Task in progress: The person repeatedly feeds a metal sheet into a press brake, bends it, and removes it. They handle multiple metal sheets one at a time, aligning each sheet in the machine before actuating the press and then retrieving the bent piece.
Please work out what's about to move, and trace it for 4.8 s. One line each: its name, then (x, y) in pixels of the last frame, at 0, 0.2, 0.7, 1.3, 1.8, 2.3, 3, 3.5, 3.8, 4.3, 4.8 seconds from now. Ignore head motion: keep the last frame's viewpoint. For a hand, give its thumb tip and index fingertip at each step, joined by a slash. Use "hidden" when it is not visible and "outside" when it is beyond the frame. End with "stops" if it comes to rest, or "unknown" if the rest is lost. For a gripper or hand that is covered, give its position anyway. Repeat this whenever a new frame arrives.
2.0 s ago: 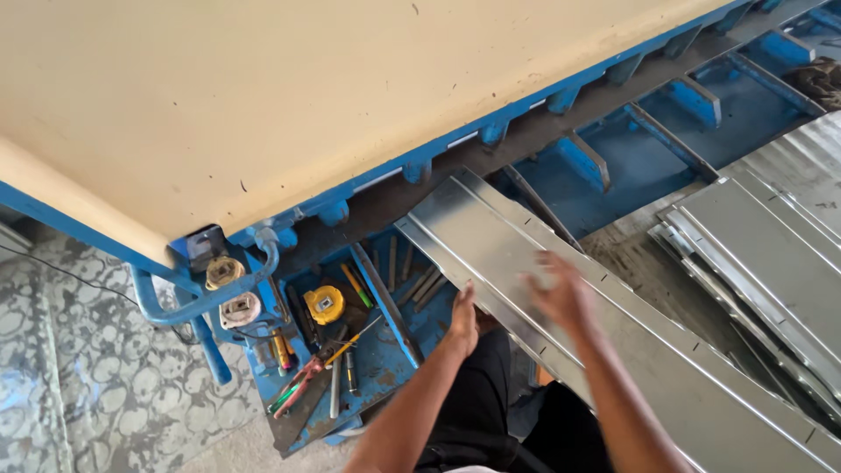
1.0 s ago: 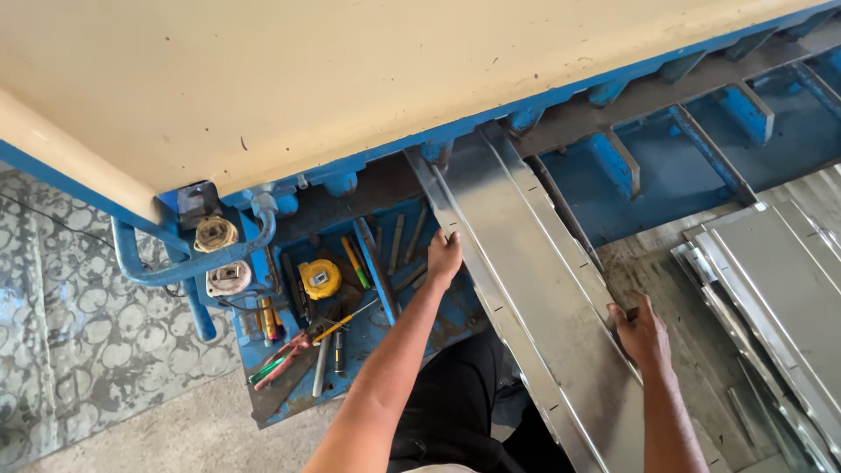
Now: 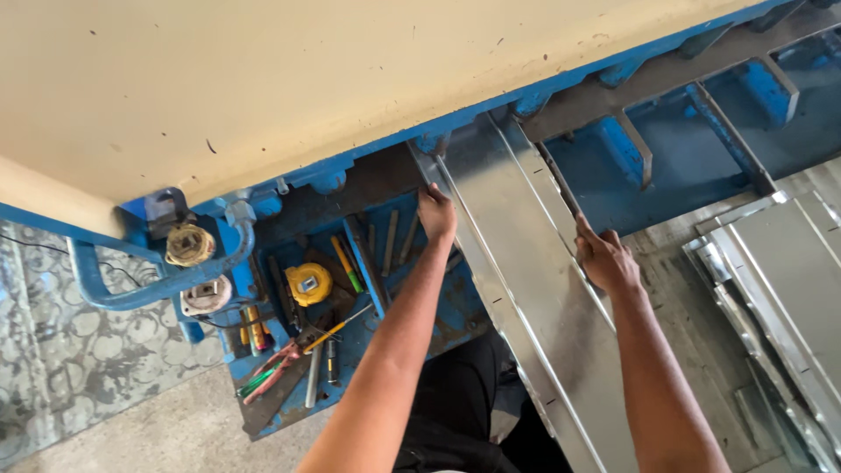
right hand: (579, 241)/(582, 217) (581, 243)/(581, 218) (581, 243)/(580, 220) (582, 244)/(583, 221) (583, 246)/(585, 223) (641, 337)/(650, 322) stops

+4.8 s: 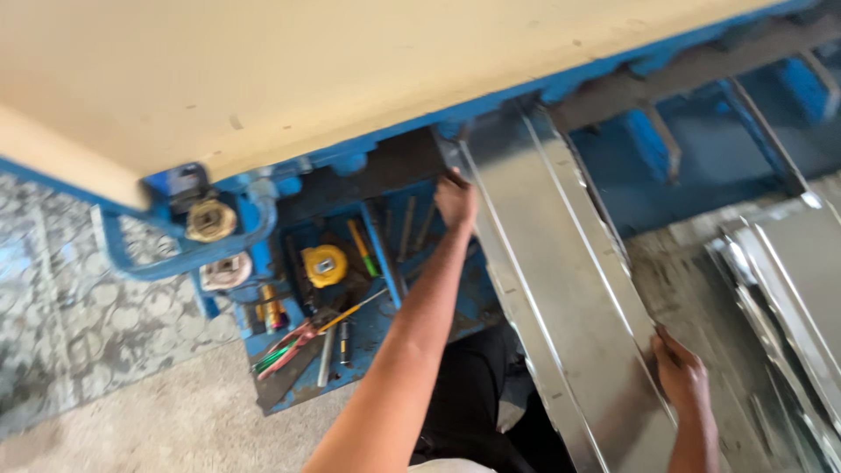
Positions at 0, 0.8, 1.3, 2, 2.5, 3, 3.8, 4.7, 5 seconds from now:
long ribbed galvanized metal sheet: (560, 282) (559, 278) (555, 267) (551, 268) (547, 262) (549, 266) (556, 278) (541, 262) (538, 258)
right hand: (653, 337)/(660, 325) (655, 334)/(661, 321) (587, 214)/(594, 185) (568, 195)/(575, 183) (562, 194)/(569, 178) (564, 196)/(570, 178) (622, 286)/(642, 278) (577, 217)/(576, 190) (575, 203)/(572, 176)

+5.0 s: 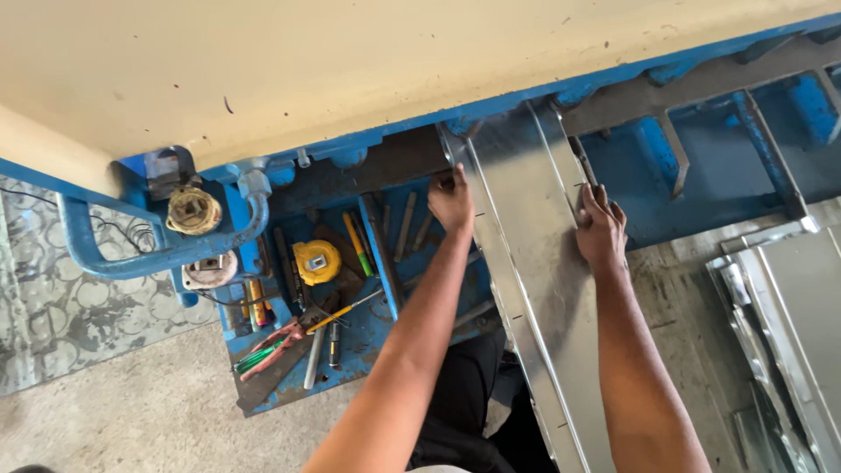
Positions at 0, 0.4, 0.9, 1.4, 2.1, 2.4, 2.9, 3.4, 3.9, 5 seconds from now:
left hand: (461, 168)/(454, 178) (462, 190)/(466, 195) (456, 176)/(463, 182) (462, 163)/(467, 177) (458, 161)/(461, 169) (458, 159)/(460, 169) (457, 160)/(459, 172) (458, 159)/(460, 172) (457, 158)/(460, 166) (452, 159)/(455, 178)
right hand: (585, 215)/(586, 187) (585, 210)/(593, 184) (582, 201)/(586, 178) (584, 197)/(588, 173) (583, 194)/(588, 169) (583, 191)/(589, 166) (583, 189)/(586, 165) stops

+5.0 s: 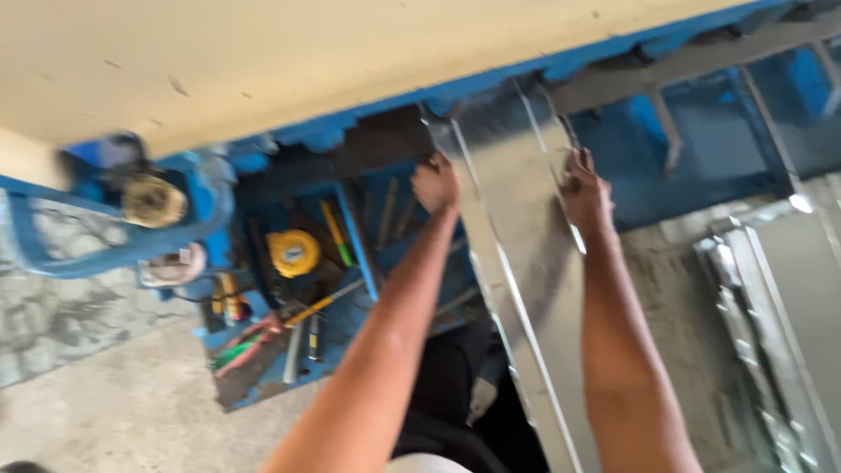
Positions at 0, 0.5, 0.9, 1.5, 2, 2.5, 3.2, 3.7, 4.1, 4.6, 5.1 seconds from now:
long ribbed galvanized metal sheet: (532, 252) (531, 261) (531, 263) (539, 270) (535, 264) (538, 265) (542, 265) (543, 267) stops
left hand: (438, 150)/(442, 170) (438, 154)/(440, 159) (444, 167)/(441, 175) (471, 243)/(467, 247) (457, 187)/(443, 189) (451, 194)/(447, 197) (441, 160)/(442, 169) stops
right hand: (569, 173)/(573, 150) (568, 177)/(571, 150) (565, 184)/(579, 152) (596, 277)/(625, 251) (576, 228)/(626, 208) (596, 282)/(627, 256) (584, 248)/(599, 217) stops

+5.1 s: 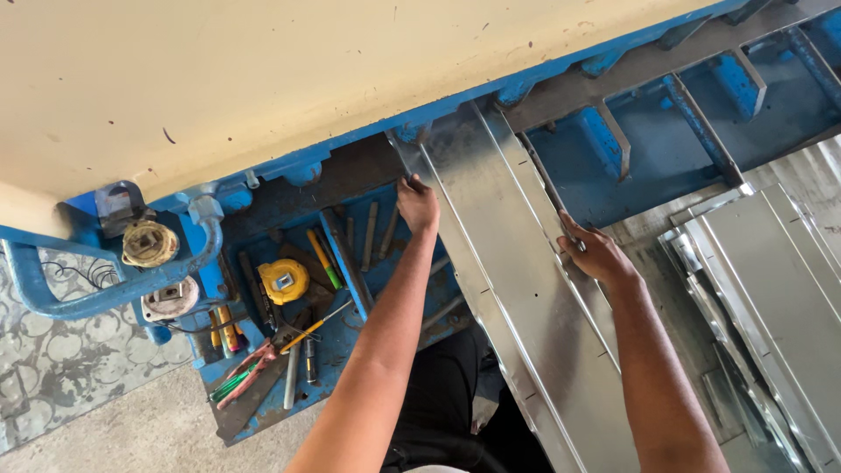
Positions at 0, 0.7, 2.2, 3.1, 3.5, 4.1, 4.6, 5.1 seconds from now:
long ribbed galvanized metal sheet: (522, 269) (518, 265) (529, 289) (529, 300) (533, 303) (532, 302) (531, 290) (511, 274)
bunch of narrow metal offcut strips: (439, 265) (439, 265) (439, 265) (419, 283) (393, 219) (395, 219) (384, 222) (384, 222)
left hand: (414, 175)/(414, 178) (416, 174)/(417, 177) (418, 175)/(418, 182) (444, 302)/(452, 280) (395, 245)/(410, 228) (424, 246)/(412, 211) (460, 265)/(449, 258) (430, 210)/(429, 213)
right hand: (559, 239)/(564, 213) (560, 241)/(565, 213) (561, 244)/(567, 216) (653, 403)/(670, 394) (650, 404)/(663, 392) (652, 417)/(667, 405) (619, 464)/(616, 408) (587, 435)/(580, 355)

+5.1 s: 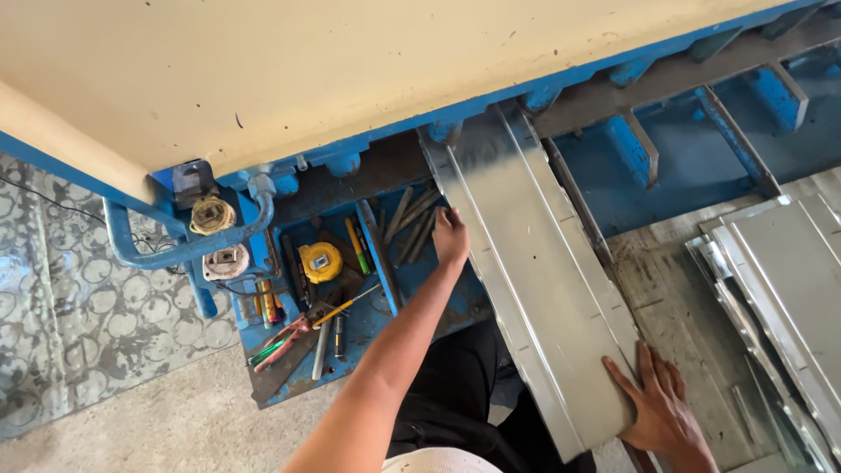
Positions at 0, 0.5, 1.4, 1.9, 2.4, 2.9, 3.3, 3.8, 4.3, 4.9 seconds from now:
long ribbed galvanized metal sheet: (531, 269) (523, 244) (521, 242) (521, 240) (520, 239) (535, 246) (529, 242) stops
left hand: (455, 207)/(453, 211) (446, 176)/(445, 186) stops
right hand: (606, 434)/(599, 351) (578, 382)/(578, 301) (565, 224)/(579, 200) stops

